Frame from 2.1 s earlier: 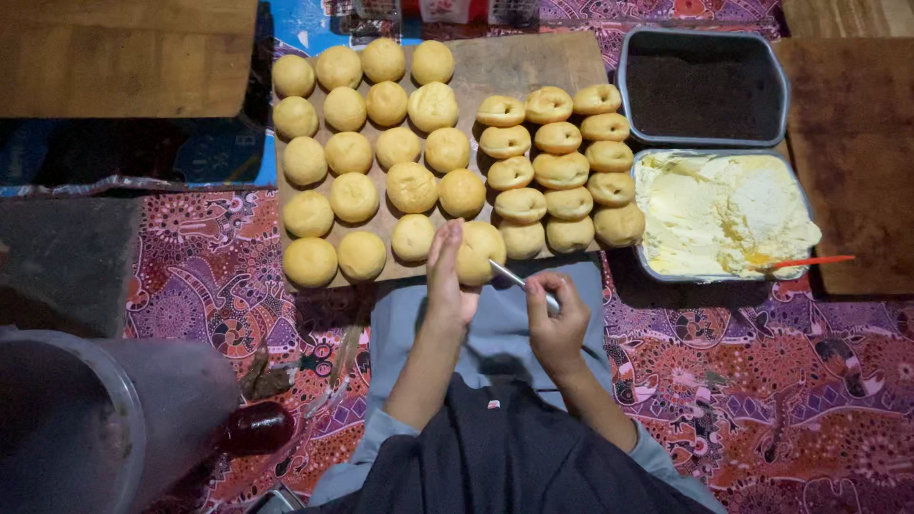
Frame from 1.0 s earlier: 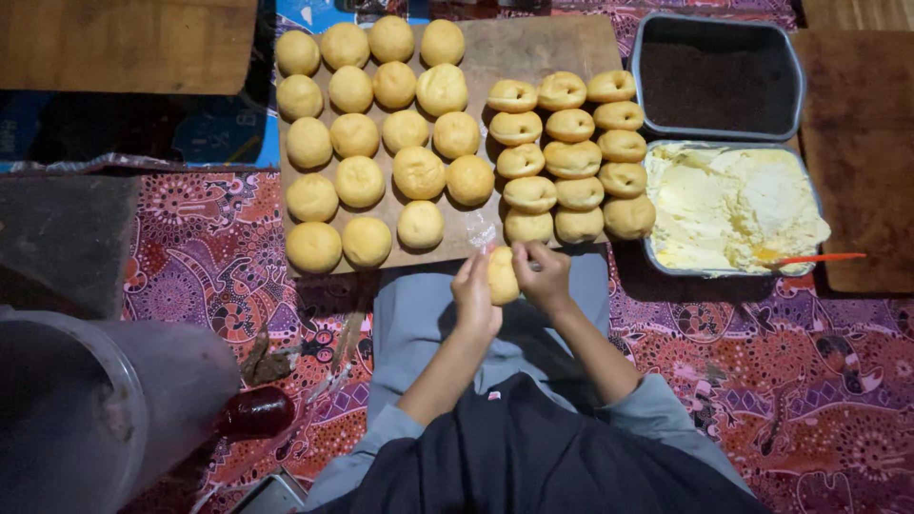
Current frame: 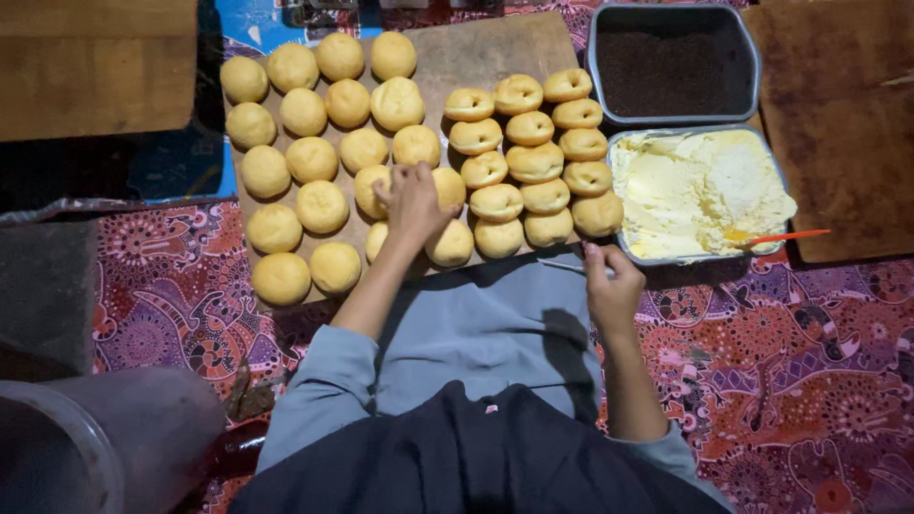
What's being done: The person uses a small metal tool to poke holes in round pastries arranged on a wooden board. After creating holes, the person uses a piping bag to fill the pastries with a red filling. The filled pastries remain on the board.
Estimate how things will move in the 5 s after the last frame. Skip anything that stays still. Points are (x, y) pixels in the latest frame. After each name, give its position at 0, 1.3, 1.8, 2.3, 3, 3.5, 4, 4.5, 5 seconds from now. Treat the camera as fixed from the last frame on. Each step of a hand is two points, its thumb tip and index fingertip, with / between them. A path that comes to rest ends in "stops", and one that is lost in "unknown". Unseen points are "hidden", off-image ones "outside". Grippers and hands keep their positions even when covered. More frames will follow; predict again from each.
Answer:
small metal poking tool: (574, 267) (516, 266) (512, 244) (582, 249) (522, 236) (516, 260) (524, 245) (535, 219) (622, 238)
round golden pastry: (444, 188) (478, 271) (484, 249) (445, 210) (446, 205) stops
round golden pastry: (416, 146) (416, 146) (416, 146) (416, 146) (439, 207) (473, 256) (484, 261) (488, 213) (449, 175)
left hand: (454, 210)/(426, 176) (466, 243)/(471, 235) (503, 287)/(480, 227) (439, 224)/(455, 190) (419, 189)/(422, 176) (483, 232)/(489, 223) (479, 232)/(489, 228) (491, 247)/(497, 195) (433, 194)/(459, 161)
right hand: (594, 244)/(589, 255) (501, 242)/(506, 251) (498, 225)/(502, 231) (605, 228)/(602, 238) (528, 231)/(531, 231) (506, 241)/(508, 248) (502, 232)/(507, 247) (544, 196)/(545, 204) (647, 217)/(639, 229)

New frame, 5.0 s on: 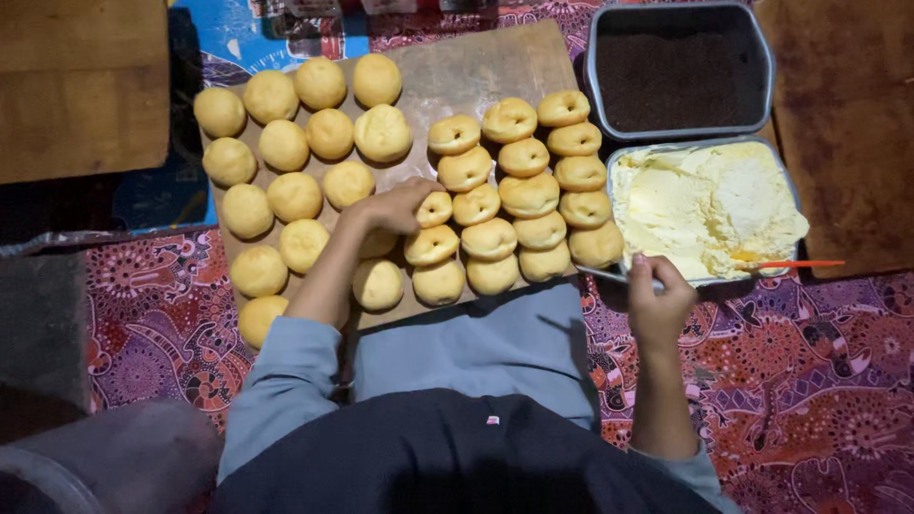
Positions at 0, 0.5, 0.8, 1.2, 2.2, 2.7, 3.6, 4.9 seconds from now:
small metal poking tool: (614, 277) (568, 275) (508, 271) (505, 315) (481, 351) (509, 380) (508, 382) (484, 348)
large pale pastry: (383, 133) (404, 143) (421, 225) (465, 295) (460, 328) (452, 334) (446, 336) (450, 322)
left hand: (418, 226)/(444, 188) (414, 159)/(389, 129) (397, 208)/(399, 186) (462, 278)/(458, 252) (446, 307)/(454, 276) (423, 308)/(446, 278) (405, 319)/(426, 278) (473, 357)/(460, 288)
right hand: (640, 256)/(632, 267) (581, 255)/(576, 262) (519, 271)/(520, 268) (486, 296)/(492, 301) (480, 359)/(483, 349) (520, 388)/(520, 380) (526, 391)/(529, 377) (481, 362)/(488, 345)

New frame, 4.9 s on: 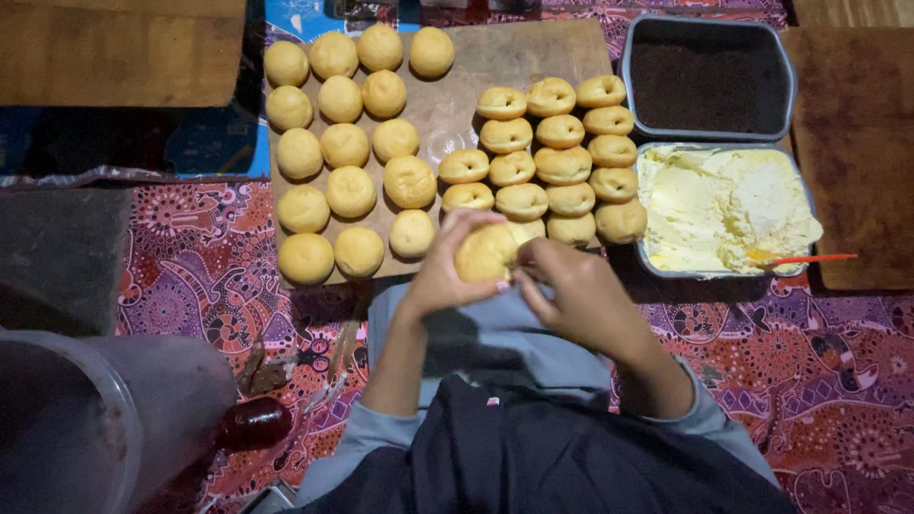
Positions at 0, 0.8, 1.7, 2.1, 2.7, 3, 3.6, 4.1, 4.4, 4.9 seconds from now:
small metal poking tool: (523, 266) (683, 266) (521, 189) (526, 196) (532, 205) (553, 194) (598, 171) (574, 250) (487, 276) (466, 305)
large pale pastry: (487, 253) (448, 142) stops
round golden pastry: (431, 51) (439, 57) (476, 172) (476, 226) (492, 222) (491, 177) (456, 111) (446, 109) stops
small round pale pastry: (411, 234) (411, 234) (411, 234) (411, 234) (411, 234) (411, 234) (411, 234) (411, 234) (420, 255) (431, 302)
left hand: (503, 289)/(499, 224) (446, 91)/(445, 89) (456, 160)/(467, 147) (483, 205)/(488, 200) (486, 190)/(491, 186) (509, 201)/(491, 163) (439, 127)/(459, 103) (392, 243)/(369, 240) (425, 262)/(404, 243) (432, 269)/(436, 260)
right hand: (518, 278)/(527, 264) (690, 268)/(690, 267) (530, 193)/(533, 190) (499, 209)/(511, 222) (508, 193)/(514, 207) (505, 150)/(514, 169) (618, 146)/(611, 166) (588, 233)/(581, 241) (495, 274)/(494, 274) (453, 288)/(464, 294)

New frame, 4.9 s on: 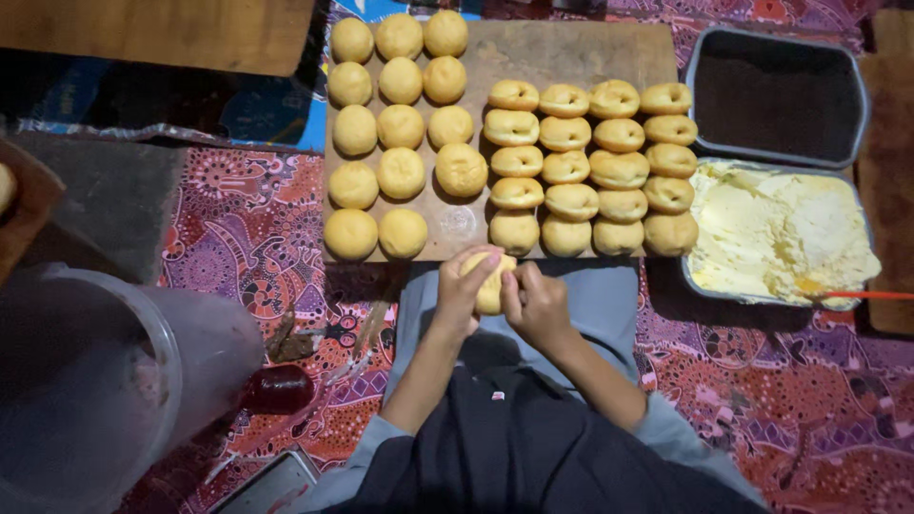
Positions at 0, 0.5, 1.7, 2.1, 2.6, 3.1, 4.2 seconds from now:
small metal poking tool: (518, 290) hidden (596, 259) (556, 233) (545, 281) (554, 290) (549, 297)
small round pale pastry: (487, 281) (496, 277) (470, 239) stops
large golden pastry: (460, 170) (460, 170) (479, 174) (480, 223) (507, 272) (493, 276) (502, 289)
left hand: (489, 251)/(492, 243) (484, 250)/(494, 246) (488, 189)/(463, 165) (460, 219)/(458, 190) (513, 256)/(518, 235) (475, 250)/(507, 239) (485, 262)/(511, 249)
right hand: (508, 272)/(517, 279) (514, 248)/(522, 259) (611, 236)/(611, 245) (562, 231)/(562, 231) (529, 261)/(537, 265) (555, 302)/(571, 288) (552, 307)/(556, 292)

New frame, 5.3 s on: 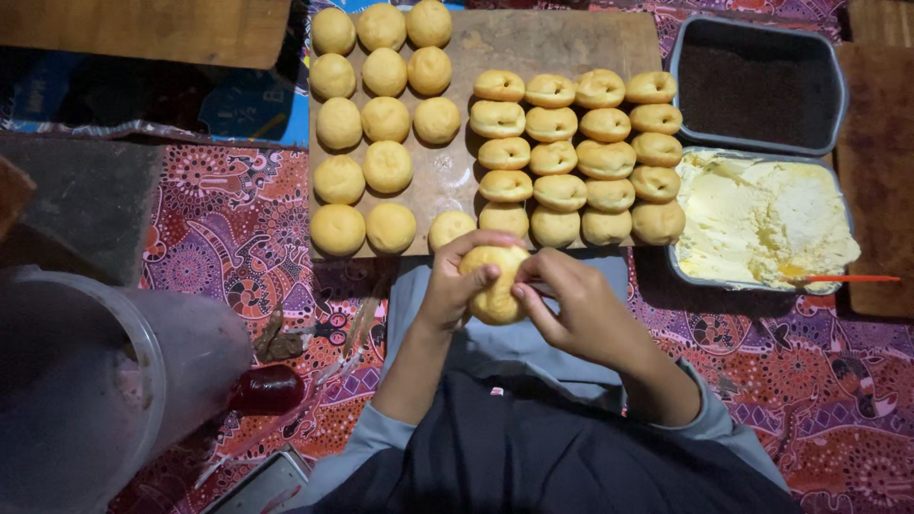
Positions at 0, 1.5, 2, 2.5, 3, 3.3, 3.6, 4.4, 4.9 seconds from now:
small metal poking tool: hidden (544, 300) (533, 286) (525, 274) (518, 264) (540, 279) (545, 269) (616, 293) (622, 291)
large golden pastry: (496, 283) (497, 292) (499, 295) (499, 273) (478, 265) (471, 275) (458, 238) (454, 187) (453, 189)
left hand: (495, 271)/(506, 248) (510, 337)/(511, 259) (516, 341)/(520, 260) (517, 301)/(499, 240) (497, 289)/(468, 235) (484, 309)/(473, 248) (468, 265)/(459, 212) (466, 253)/(461, 174) (452, 198)/(432, 147)
right hand: (517, 291)/(525, 282) (560, 318)/(563, 298) (513, 321)/(517, 305) (520, 243)/(527, 258) (537, 235)/(537, 248) (561, 252)/(561, 268) (565, 253)/(569, 260) (637, 279)/(631, 288) (644, 273)/(637, 279)

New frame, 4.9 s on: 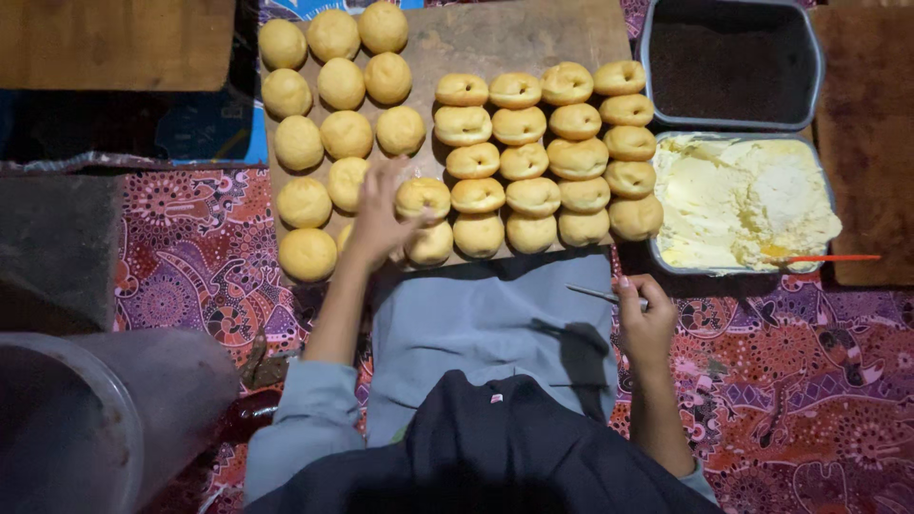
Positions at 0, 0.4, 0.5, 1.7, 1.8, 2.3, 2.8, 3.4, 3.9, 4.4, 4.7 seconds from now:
small metal poking tool: (604, 297) (600, 293) (590, 290) (523, 278) (522, 269) (520, 228) (646, 244) (567, 233) (511, 267) (543, 270) (524, 252)
round golden pastry: (400, 130) (409, 130) (409, 132) (479, 289) (482, 283) (448, 211) (432, 168) (423, 167) stops
round golden pastry: (387, 77) (387, 77) (387, 77) (387, 77) (387, 77) (387, 77) (387, 77) (419, 107) (464, 250) (493, 284) (485, 264)
left hand: (425, 210)/(399, 159) (423, 148)/(385, 115) (428, 146)/(396, 110) (470, 250)/(489, 250) (467, 251)/(481, 246) (450, 240)/(462, 190) (420, 175)/(434, 150) (425, 118)/(409, 87) (432, 224)/(460, 220) (484, 244)/(504, 246) (469, 235)/(483, 232)
right hand: (626, 277)/(619, 283) (622, 275)/(615, 284) (607, 275)/(601, 281) (502, 258)/(518, 277) (499, 250)/(514, 270) (534, 205)/(538, 214) (669, 228)/(663, 238) (572, 234)/(574, 225) (524, 257)/(533, 266) (523, 256)/(531, 269) (502, 238)/(509, 250)

